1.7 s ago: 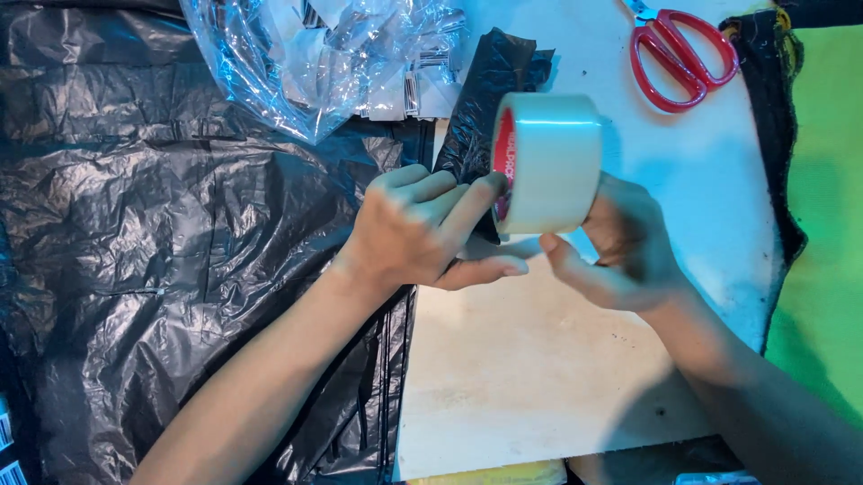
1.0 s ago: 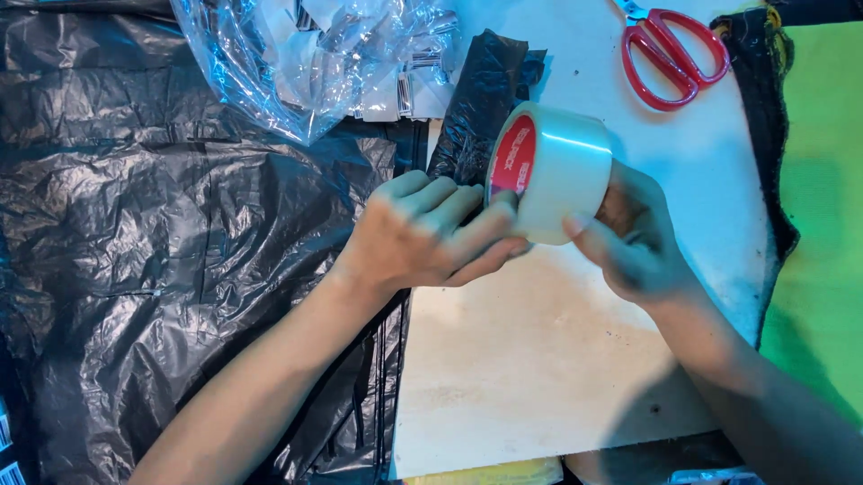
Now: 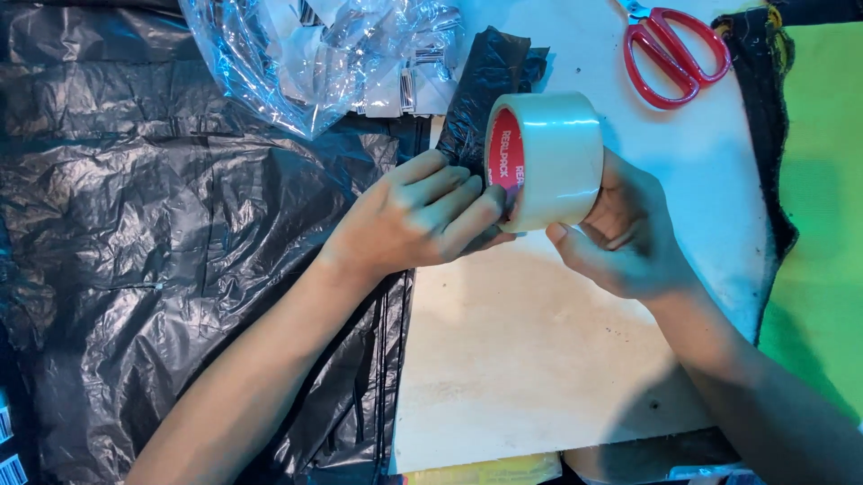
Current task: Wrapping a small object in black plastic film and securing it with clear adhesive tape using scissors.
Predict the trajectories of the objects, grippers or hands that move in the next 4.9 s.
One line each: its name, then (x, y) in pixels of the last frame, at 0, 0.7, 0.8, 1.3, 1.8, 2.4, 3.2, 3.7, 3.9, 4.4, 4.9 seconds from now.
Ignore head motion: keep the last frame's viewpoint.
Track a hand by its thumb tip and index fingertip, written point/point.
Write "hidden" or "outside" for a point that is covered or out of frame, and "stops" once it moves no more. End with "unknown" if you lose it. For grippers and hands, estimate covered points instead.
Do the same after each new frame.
left hand: (510, 217)/(491, 201) (526, 250)/(494, 220) (528, 251)/(502, 218) (532, 256)/(520, 196) (532, 242)/(507, 199) (541, 249)/(519, 211) (528, 220)/(502, 201) (537, 217)/(519, 198) (538, 219)/(520, 201) (540, 226)/(517, 193) (548, 225)/(517, 202)
right hand: (560, 224)/(548, 193) (563, 215)/(548, 191) (561, 219)/(547, 198) (556, 220)/(538, 195) (557, 234)/(541, 221) (572, 223)/(586, 232) (533, 229)/(533, 200) (568, 207)/(537, 171) (565, 216)/(532, 173) (557, 215)/(545, 158) (565, 208)/(561, 148)

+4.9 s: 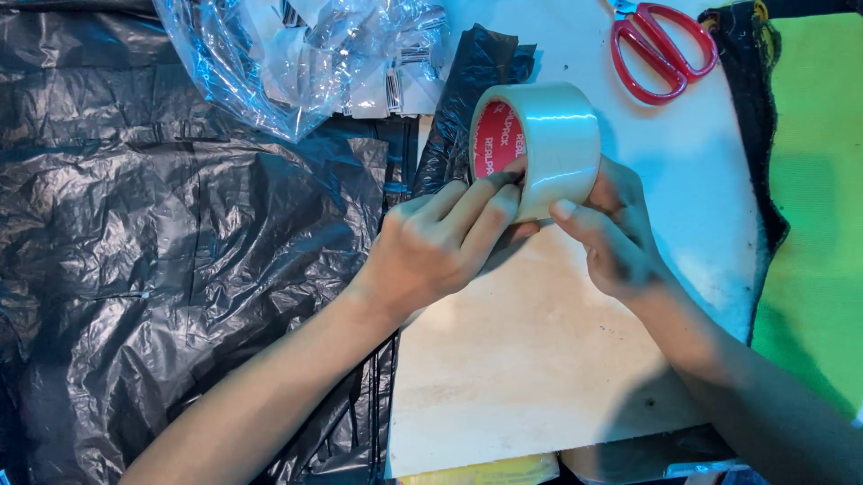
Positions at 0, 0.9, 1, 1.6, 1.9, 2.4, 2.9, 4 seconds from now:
roll of clear tape with red core: (535, 151) (538, 166) (544, 165) (550, 162) (551, 161) (550, 159) (554, 161) (557, 166)
left hand: (535, 224)/(504, 202) (540, 235)/(513, 219) (525, 224)/(515, 225) (508, 207)/(518, 223) (517, 210)/(516, 225) (511, 203)/(521, 221) (516, 206)/(518, 234) (514, 213)/(523, 236)
right hand: (553, 206)/(547, 145) (562, 218)/(534, 174) (582, 203)/(573, 212) (583, 196)/(561, 182) (580, 203)/(561, 192) (577, 206)/(552, 196) (574, 222)/(545, 186) (571, 229)/(548, 162)

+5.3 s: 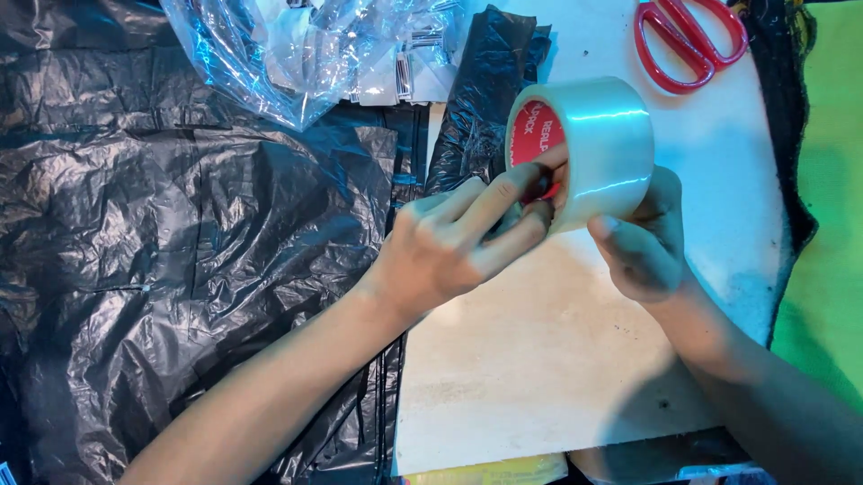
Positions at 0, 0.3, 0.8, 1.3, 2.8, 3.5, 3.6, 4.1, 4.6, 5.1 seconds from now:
right hand: (591, 224)/(558, 202) (594, 223)/(570, 191) (588, 233)/(550, 192) (590, 220)/(560, 174) (629, 226)/(611, 218) (616, 200)/(638, 211) (623, 193)/(653, 210) (626, 209)/(634, 188) (627, 214)/(629, 209) (619, 229)/(611, 216)

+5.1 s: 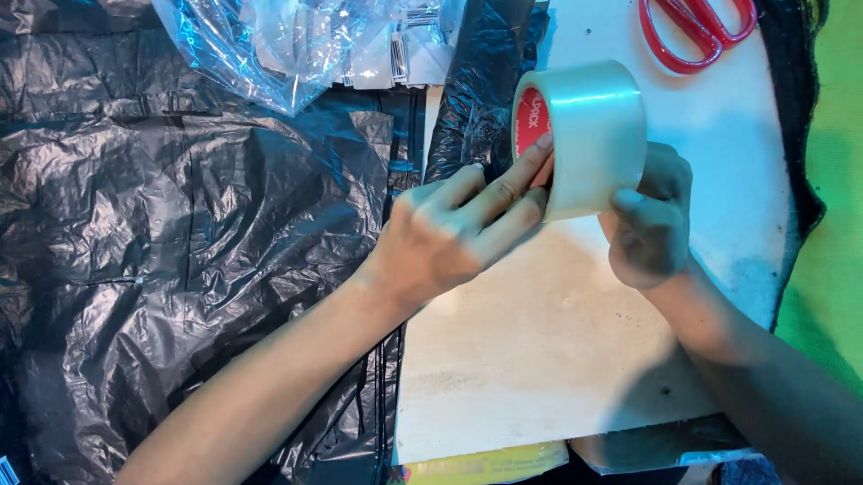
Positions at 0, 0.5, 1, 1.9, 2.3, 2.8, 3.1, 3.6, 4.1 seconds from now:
roll of clear tape with red core: (580, 139) (601, 123) (524, 94) (546, 106) (549, 110) (549, 117) stops
left hand: (537, 186)/(530, 194) (547, 197)/(512, 190) (524, 193)/(494, 135) (544, 184)/(557, 151) (530, 176)/(551, 147) (545, 186)/(553, 147) (535, 184)/(554, 155) stops
right hand: (622, 215)/(614, 201) (631, 222)/(619, 201) (533, 195)/(564, 166) (579, 180)/(581, 154) (563, 198)/(577, 136) (574, 198)/(579, 144) (590, 163)/(579, 150) (616, 164)/(581, 161) (586, 187)/(575, 153)

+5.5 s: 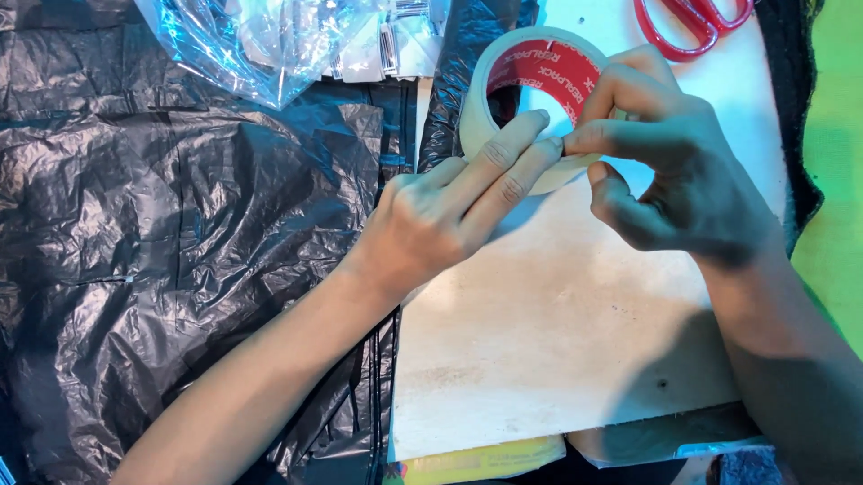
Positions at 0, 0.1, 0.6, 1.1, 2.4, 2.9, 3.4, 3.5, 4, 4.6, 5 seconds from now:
roll of clear tape with red core: (541, 108) (541, 108) (541, 110) (540, 110) (542, 112) (542, 110) (540, 111) (541, 110) (540, 110) (540, 109) (524, 90)
left hand: (538, 186)/(545, 146) (537, 180)/(549, 143) (533, 181)/(542, 143) (531, 187)/(544, 150) (531, 178)/(544, 145) (537, 185)/(543, 142) (535, 186)/(543, 145) (533, 185)/(542, 146) (535, 186)/(544, 146) (539, 187)/(546, 144) (520, 177)/(507, 138)
right hand: (588, 172)/(569, 155) (587, 175)/(566, 151) (587, 178)/(570, 157) (577, 185)/(568, 146) (578, 192)/(569, 143) (568, 200)/(570, 139) (562, 202)/(564, 134) (563, 201)/(564, 139) (569, 181)/(572, 146) (561, 178)/(571, 144) (561, 181)/(608, 67)

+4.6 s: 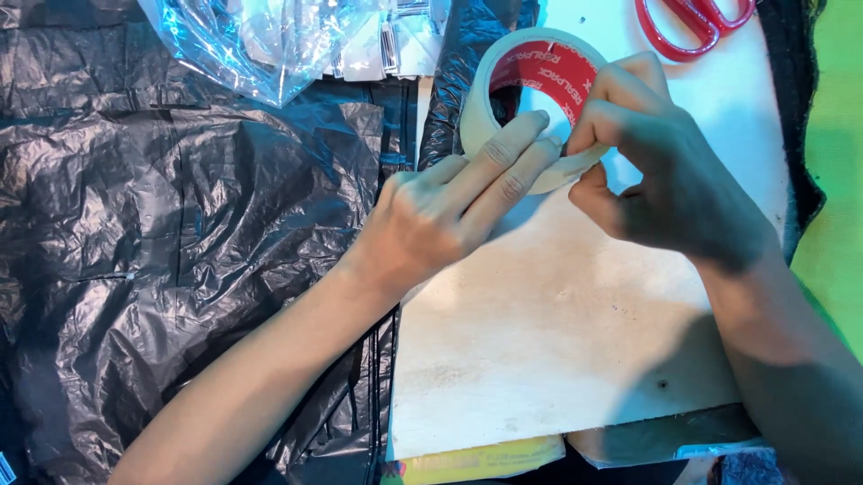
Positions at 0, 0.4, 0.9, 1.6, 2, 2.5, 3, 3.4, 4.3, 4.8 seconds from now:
roll of clear tape with red core: (539, 108) (523, 88) (511, 87) (492, 80) (499, 81) (488, 76) (488, 83) (497, 85) (488, 79) (500, 80)
left hand: (538, 186)/(545, 143) (519, 175)/(506, 136) (519, 172)/(519, 146) (520, 168)/(525, 127) (518, 167)/(528, 132) (527, 168)/(517, 120) (524, 167)/(522, 124) (524, 176)/(526, 131) (521, 171)/(502, 134) (526, 173)/(508, 144)
right hand: (560, 177)/(570, 142) (559, 179)/(606, 65) (571, 150)/(613, 69) (567, 117)/(576, 111) (575, 116)/(584, 107) (569, 118)/(574, 89) (561, 108)/(571, 110) (582, 104)/(587, 98) (665, 69)/(690, 19) (595, 98)/(607, 87)

